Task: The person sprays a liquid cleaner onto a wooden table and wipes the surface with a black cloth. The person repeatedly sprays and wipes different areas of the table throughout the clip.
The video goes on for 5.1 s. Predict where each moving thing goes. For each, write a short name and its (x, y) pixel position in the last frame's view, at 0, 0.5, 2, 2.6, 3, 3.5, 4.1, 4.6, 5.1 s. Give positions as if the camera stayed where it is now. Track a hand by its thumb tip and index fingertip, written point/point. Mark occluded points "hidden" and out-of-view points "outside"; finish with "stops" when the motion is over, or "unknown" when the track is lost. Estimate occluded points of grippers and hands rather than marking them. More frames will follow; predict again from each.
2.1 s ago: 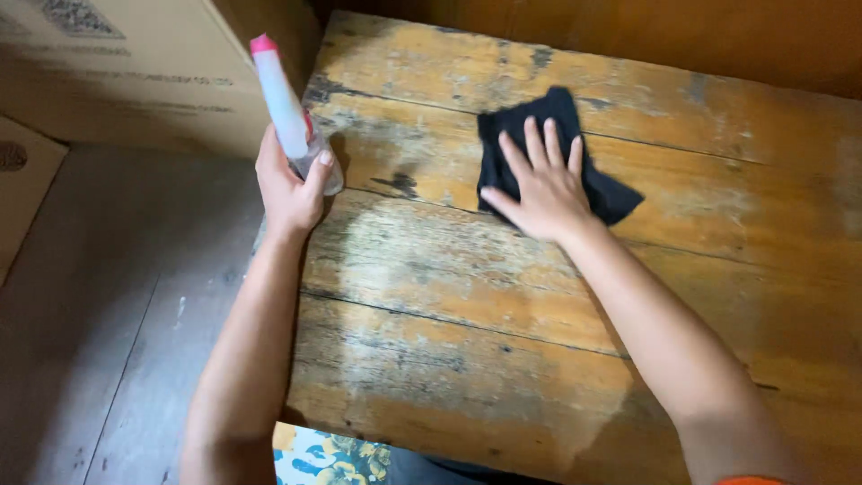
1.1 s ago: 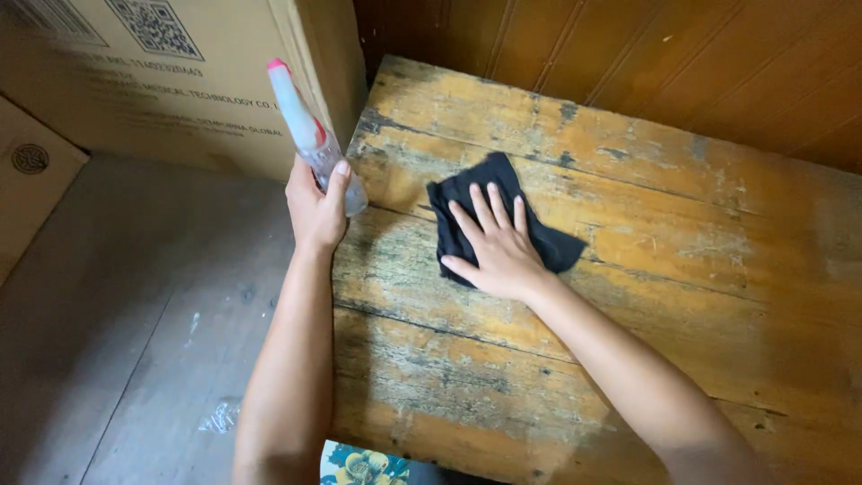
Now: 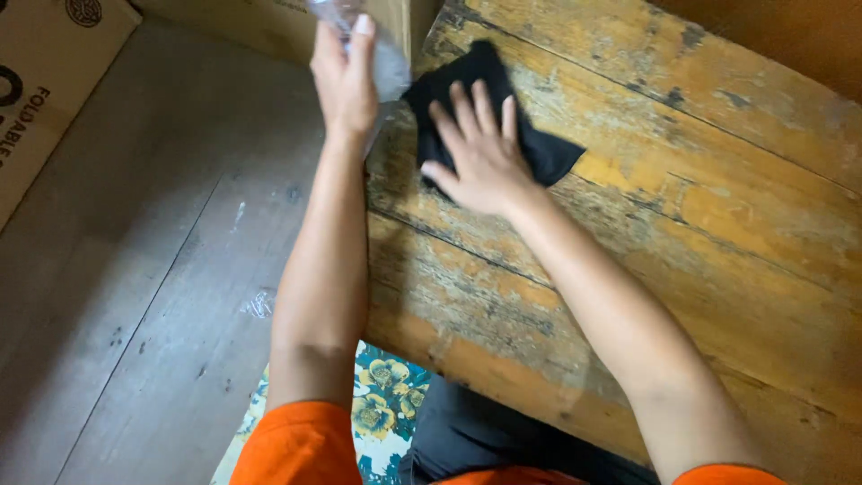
clear spray bottle with pink nozzle: (353, 27) (386, 41) (513, 105) (589, 152) (672, 198) (722, 206) outside outside outside
black cloth: (485, 128) (455, 308) (666, 271) (727, 275) (733, 371) (823, 376) outside outside outside
left hand: (361, 21)/(363, 14) (410, 57)/(406, 47) (534, 132)/(535, 107) (613, 180)/(608, 168) (682, 231)/(668, 218) (735, 242)/(728, 210) outside outside outside
right hand: (419, 164)/(432, 102) (416, 387)/(399, 305) (593, 304)/(617, 241) (650, 300)/(679, 239) (652, 411)/(700, 343) (738, 387)/(786, 330) outside outside outside

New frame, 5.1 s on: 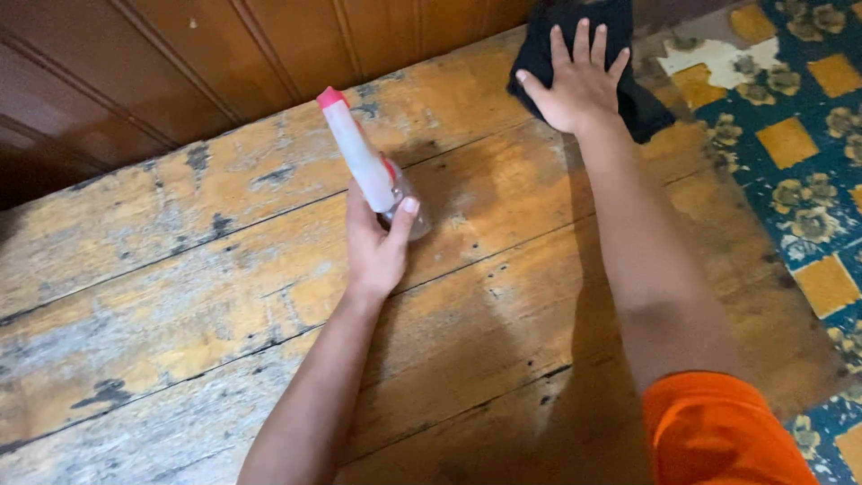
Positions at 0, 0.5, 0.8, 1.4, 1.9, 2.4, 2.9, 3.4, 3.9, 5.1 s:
clear spray bottle with pink nozzle: (380, 178) (384, 173) (392, 179) (302, 212) (304, 241) (259, 229) (32, 308) (11, 326) outside outside
black cloth: (585, 70) (553, 105) (555, 179) (549, 297) (442, 160) (436, 190) (418, 265) (329, 173) (327, 299) (31, 345)
left hand: (409, 199)/(389, 176) (411, 198)/(394, 176) (420, 206)/(396, 179) (333, 233)/(314, 209) (334, 272)/(303, 230) (294, 244)/(278, 224) (84, 302)/(29, 294) (48, 332)/(38, 312) outside outside
right hand: (521, 72)/(556, 27) (490, 129)/(512, 73) (494, 223)/(507, 160) (500, 350)/(496, 277) (379, 198)/(395, 133) (387, 237)/(390, 173) (375, 321)/(365, 251) (266, 210)/(286, 143) (296, 364)/(280, 285) (19, 412)/outside

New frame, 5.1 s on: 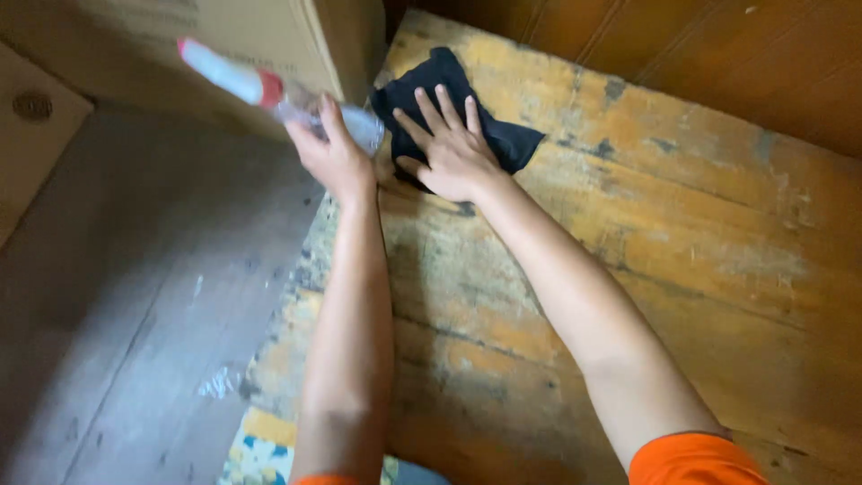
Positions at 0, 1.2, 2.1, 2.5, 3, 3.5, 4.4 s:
clear spray bottle with pink nozzle: (290, 101) (199, 150) (441, 201) (462, 212) (511, 188) (723, 221) (726, 246)
black cloth: (444, 124) (447, 155) (602, 280) (611, 265) (660, 346) (776, 392) outside
left hand: (322, 102)/(302, 95) (240, 154)/(241, 133) (470, 233)/(468, 186) (486, 238)/(481, 226) (529, 220)/(524, 195) (739, 253)/(721, 227) (736, 278)/(722, 256)
right hand: (401, 161)/(396, 111) (380, 175)/(408, 121) (529, 318)/(556, 251) (537, 298)/(569, 229) (593, 385)/(619, 307) (696, 408)/(742, 345) outside

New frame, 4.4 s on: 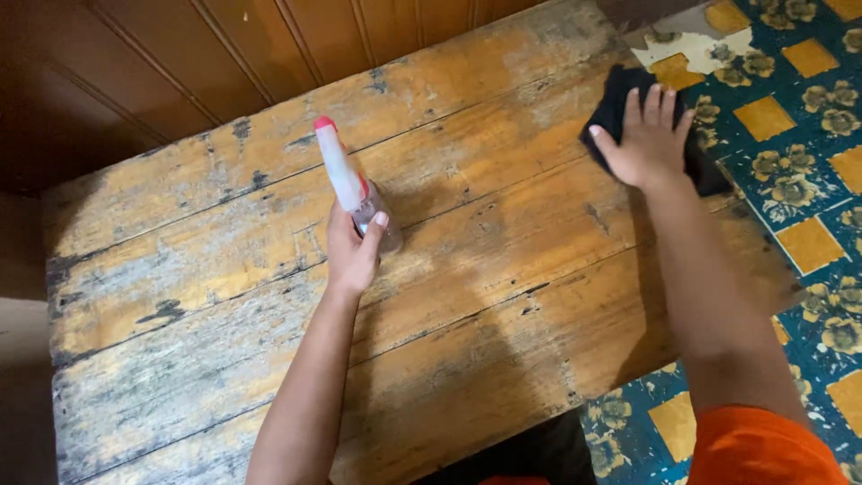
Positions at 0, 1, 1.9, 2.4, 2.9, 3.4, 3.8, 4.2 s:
clear spray bottle with pink nozzle: (358, 195) (335, 197) (437, 257) (382, 244) (180, 284) outside outside outside
black cloth: (649, 132) (501, 200) (729, 279) (531, 347) (491, 312) (401, 275) (177, 356) (100, 444)
left hand: (380, 213)/(373, 200) (363, 212)/(354, 202) (456, 284)/(443, 259) (412, 270)/(389, 247) (211, 293)/(207, 288) outside outside outside
right hand: (591, 125)/(635, 88) (449, 242)/(459, 184) (672, 279)/(721, 238) (476, 397)/(481, 327) (438, 361)/(442, 291) (355, 312)/(360, 248) (141, 419)/(127, 350) outside/(35, 474)

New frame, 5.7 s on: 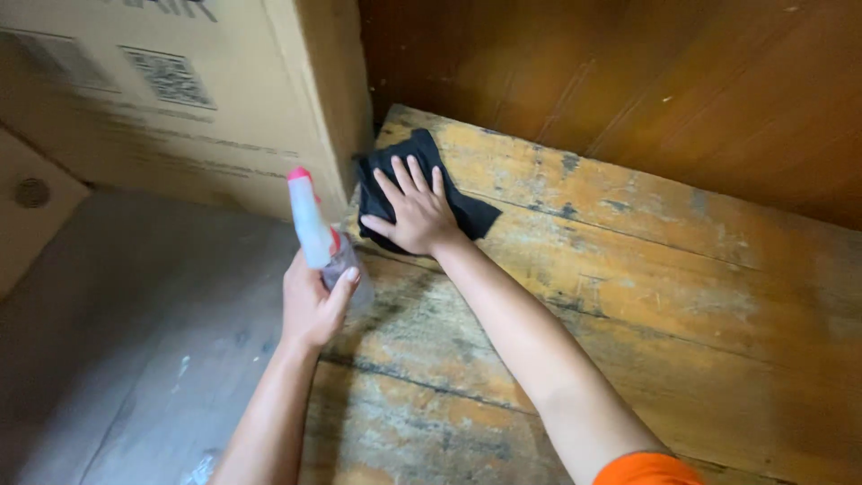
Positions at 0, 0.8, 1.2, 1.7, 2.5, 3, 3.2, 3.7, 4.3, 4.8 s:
clear spray bottle with pink nozzle: (330, 251) (306, 251) (340, 279) (405, 309) (563, 322) (678, 337) (754, 349) outside (801, 306) (666, 281)
black cloth: (416, 194) (646, 232) (693, 326) (682, 363) (697, 365) outside outside outside outside outside
left hand: (357, 274)/(340, 260) (338, 272)/(336, 241) (372, 291)/(320, 221) (425, 310)/(414, 280) (592, 337)/(575, 285) (694, 352)/(701, 311) (779, 372)/(776, 329) outside (839, 321)/(816, 279) (689, 300)/(687, 264)
right hand: (364, 222)/(377, 174) (596, 225)/(621, 194) (636, 338)/(655, 290) (623, 390)/(636, 329) (636, 388)/(649, 330) (836, 417)/outside (855, 428)/outside outside outside outside

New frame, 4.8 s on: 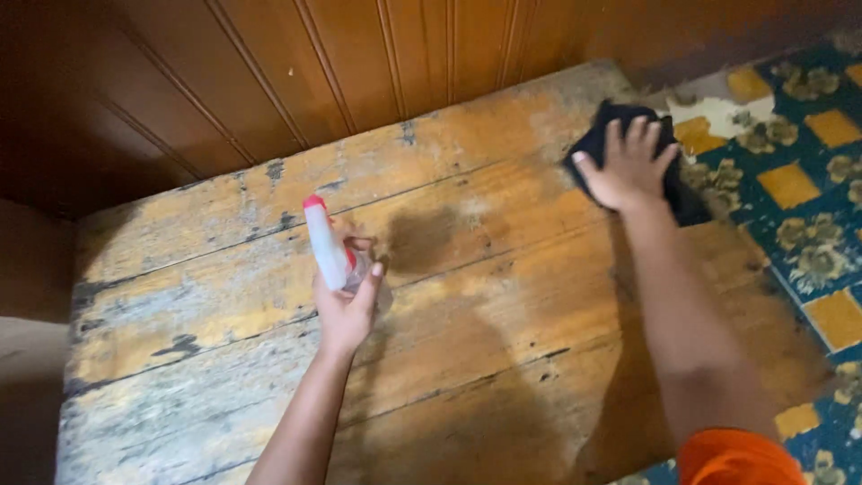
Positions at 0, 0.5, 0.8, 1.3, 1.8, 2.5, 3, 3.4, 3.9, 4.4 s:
clear spray bottle with pink nozzle: (346, 264) (341, 262) (329, 265) (325, 269) (327, 262) (298, 265) (306, 261) (305, 261) (300, 259) (292, 248)
black cloth: (633, 162) (571, 134) (592, 110) (579, 102) (579, 168) (508, 210) (478, 145) (515, 121) (491, 176) (486, 231)
left hand: (382, 265)/(357, 237) (373, 270)/(360, 242) (361, 267)/(347, 243) (357, 270)/(343, 247) (360, 265)/(343, 240) (333, 265)/(311, 242) (336, 261)/(320, 242) (334, 262)/(319, 244) (337, 261)/(316, 242) (331, 252)/(311, 239)
right hand: (579, 155)/(616, 124) (534, 152)/(545, 113) (536, 105)/(571, 74) (536, 104)/(556, 75) (542, 196)/(542, 152) (472, 241)/(475, 195) (427, 151)/(446, 115) (471, 116)/(496, 83) (452, 200)/(458, 154) (437, 263)/(454, 212)

